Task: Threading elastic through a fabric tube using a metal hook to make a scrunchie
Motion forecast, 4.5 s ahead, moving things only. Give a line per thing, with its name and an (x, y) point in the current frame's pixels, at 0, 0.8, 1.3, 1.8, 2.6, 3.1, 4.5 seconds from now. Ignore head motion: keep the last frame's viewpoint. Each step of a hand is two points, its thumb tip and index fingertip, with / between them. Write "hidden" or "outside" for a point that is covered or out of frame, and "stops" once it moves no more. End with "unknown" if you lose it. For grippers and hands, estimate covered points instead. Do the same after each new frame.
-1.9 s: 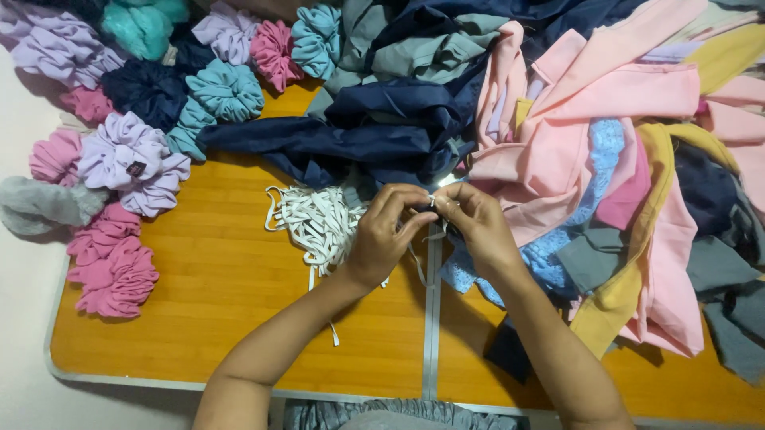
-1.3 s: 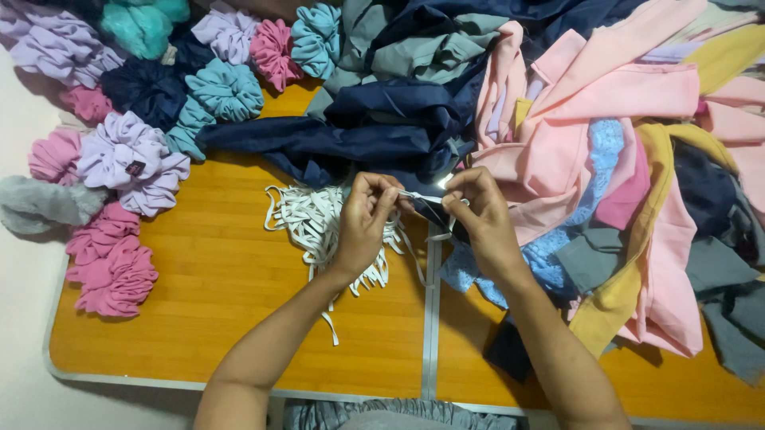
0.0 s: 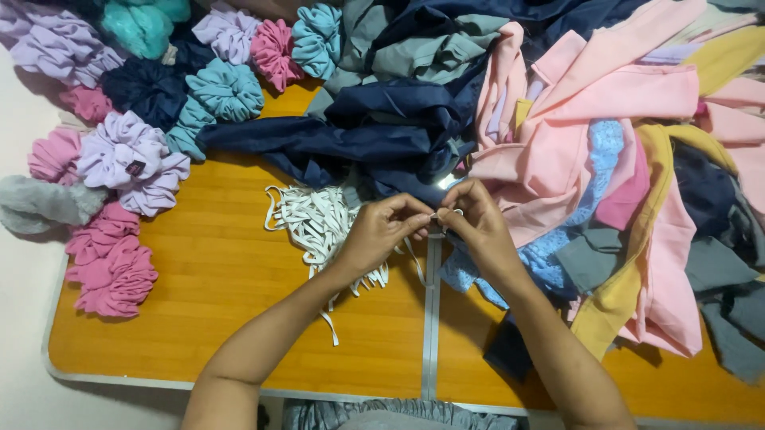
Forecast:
white elastic strip: (435, 217) (430, 233) (436, 213) (467, 254) (444, 238) (442, 228) (427, 223)
long thin metal hook: (440, 233) (441, 246) (461, 239) (495, 288) (501, 297) (489, 280) (441, 237)
left hand: (430, 218)/(434, 211) (419, 233)/(422, 236) (425, 210)/(427, 209) (457, 244)/(459, 242) (439, 236)/(445, 230) (425, 218)/(427, 211) (330, 155)/(326, 149)
right hand: (438, 211)/(445, 199) (445, 225)/(451, 227) (467, 251)/(460, 209) (492, 261)/(468, 227) (452, 241)/(447, 236) (469, 251)/(463, 241) (526, 291)/(522, 293)

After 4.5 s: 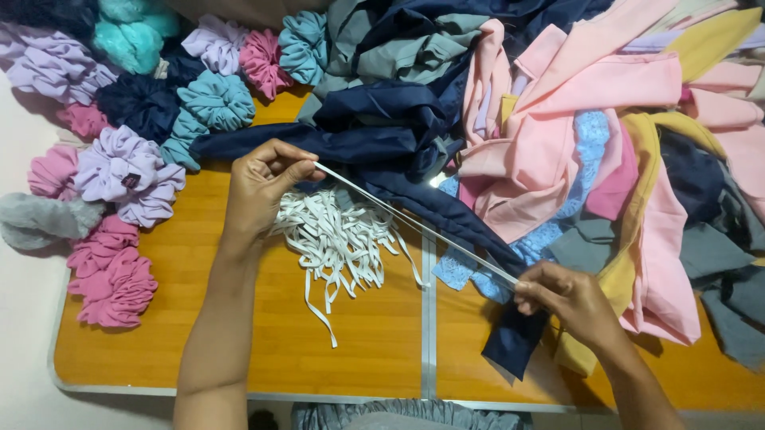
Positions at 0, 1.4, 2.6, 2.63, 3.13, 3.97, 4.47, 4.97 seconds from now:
navy fabric tube: (355, 154) (355, 154) (435, 208) (441, 207) (463, 264) (363, 165) (391, 171) (401, 178)
white elastic strip: (416, 223) (502, 190) (458, 119) (454, 110) (367, 101) (558, 103) (589, 170) (603, 202)
long thin metal hook: (430, 236) (523, 211) (484, 150) (481, 143) (409, 141) (566, 130) (607, 192) (628, 224)
left hand: (316, 160)/(312, 154) (420, 182)/(396, 136) (444, 234)/(431, 185) (450, 235)/(436, 184) (494, 260)/(487, 232) (326, 162)/(344, 159) (381, 163)/(389, 165) (406, 180)/(403, 168)
right hand: (520, 287)/(515, 289) (610, 305)/(604, 309) (565, 255)/(563, 259) (561, 251)/(559, 254) (511, 236)/(505, 236) (599, 226)/(597, 232) unknown

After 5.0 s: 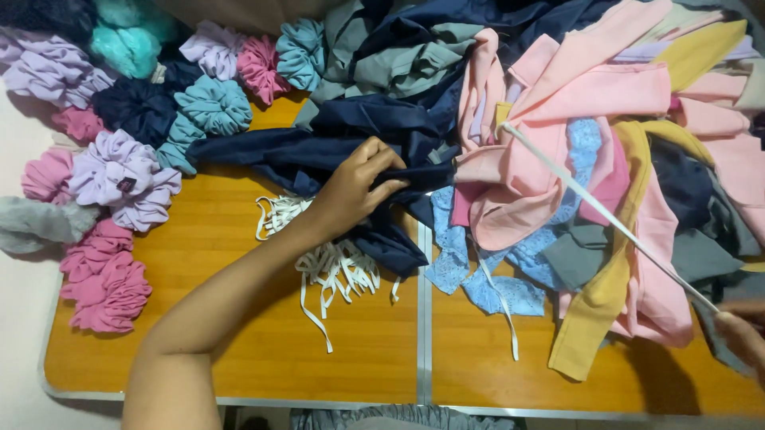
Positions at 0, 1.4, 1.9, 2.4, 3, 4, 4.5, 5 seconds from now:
navy fabric tube: (400, 179) (368, 236) (418, 255) (398, 241) (454, 259) (367, 228) (413, 218) (372, 214)
white elastic strip: (598, 207) (516, 262) (545, 281) hidden hidden hidden hidden hidden
long thin metal hook: (622, 228) (525, 267) (536, 279) hidden hidden hidden hidden hidden
left hand: (405, 182)/(402, 170) (501, 267)/(495, 252) (401, 249)/(379, 244) (504, 261)/(500, 276) (438, 254)/(419, 246) (466, 265)/(464, 265) (384, 221)/(377, 201) (479, 252)/(488, 260)
right hand: (717, 313)/(714, 306) (547, 274)/(549, 281) (593, 301)/(586, 299) (569, 297)/(560, 292) (579, 304)/(573, 296) (560, 291)/(553, 284) (596, 300)/(586, 290) (553, 280)/(545, 271)

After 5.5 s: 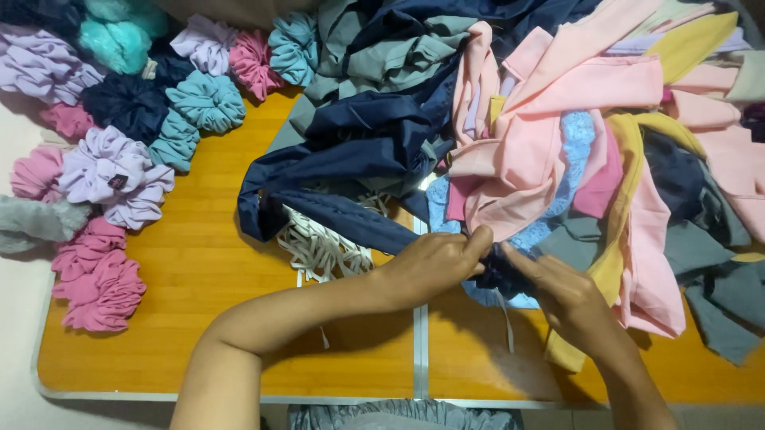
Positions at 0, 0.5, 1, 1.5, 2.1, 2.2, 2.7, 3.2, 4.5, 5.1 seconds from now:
navy fabric tube: (353, 221) (402, 217) (370, 203) (345, 211) (356, 220) (435, 241) (386, 225) (469, 258) (435, 210) (407, 185)
left hand: (479, 268)/(475, 251) (364, 224)/(385, 186) (470, 257)/(487, 247) (422, 242)/(436, 238) (478, 290)/(482, 233) (436, 248)/(431, 196) (459, 267)/(460, 260) (459, 244)/(467, 207) (389, 207)/(403, 155) (502, 271)/(526, 206)
right hand: (533, 280)/(508, 249) (577, 292)/(542, 266) (564, 296)/(522, 262) (553, 288)/(521, 262) (550, 294)/(508, 266) (567, 303)/(523, 267) (568, 302)/(519, 265) (565, 302)/(529, 268) (611, 294)/(561, 253) (589, 289)/(546, 251)

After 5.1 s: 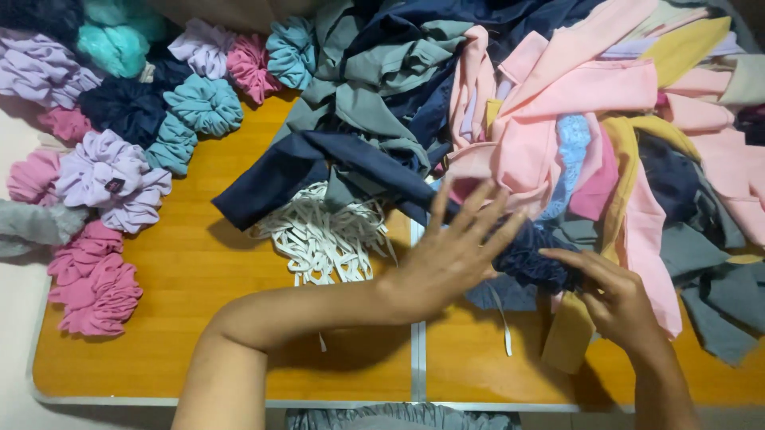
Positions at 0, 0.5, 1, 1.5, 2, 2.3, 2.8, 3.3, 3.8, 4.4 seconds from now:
navy fabric tube: (406, 189) (384, 223) (405, 206) (456, 243) (469, 247) (466, 250) (429, 224) (424, 222) (461, 224) (462, 233)
left hand: (501, 275)/(526, 210) (440, 241)/(447, 246) (462, 266)/(508, 217) (418, 237)/(437, 246) (389, 230)/(462, 199) (427, 237)/(439, 247) (444, 269)/(500, 222) (443, 252)/(475, 209) (443, 231)/(421, 184) (415, 217)/(414, 187)
right hand: (589, 293)/(546, 255) (561, 288)/(519, 258) (556, 281)/(522, 256) (557, 294)/(509, 259) (567, 304)/(522, 266) (557, 300)/(509, 264) (550, 301)/(530, 261) (546, 300)/(524, 261) (558, 300)/(535, 257) (561, 299)/(547, 260)

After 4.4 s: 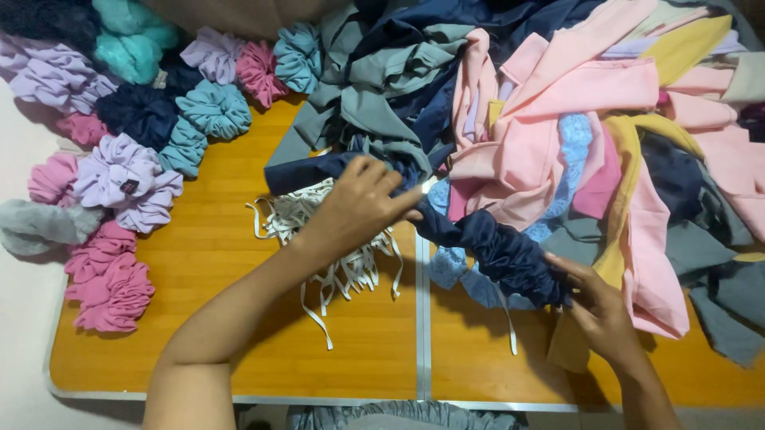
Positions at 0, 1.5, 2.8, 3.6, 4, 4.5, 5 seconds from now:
navy fabric tube: (466, 233) (468, 251) (479, 241) (472, 238) (476, 235) (466, 232) (445, 228)
white elastic strip: hidden hidden hidden (404, 171) (411, 172) (393, 161) (359, 145)
long thin metal hook: hidden hidden (394, 166) (379, 147) (385, 150) (363, 134) (341, 130)
left hand: (419, 217)/(418, 187) (423, 213)/(445, 201) (410, 189)/(402, 175) (429, 185)/(399, 173) (414, 184)/(408, 175) (395, 175)/(385, 163) (363, 158)/(345, 158)
right hand: (566, 298)/(552, 260) (556, 310)/(535, 267) (531, 292)/(525, 259) (529, 289)/(521, 259) (535, 289)/(530, 256) (527, 290)/(518, 257) (518, 290)/(516, 257)

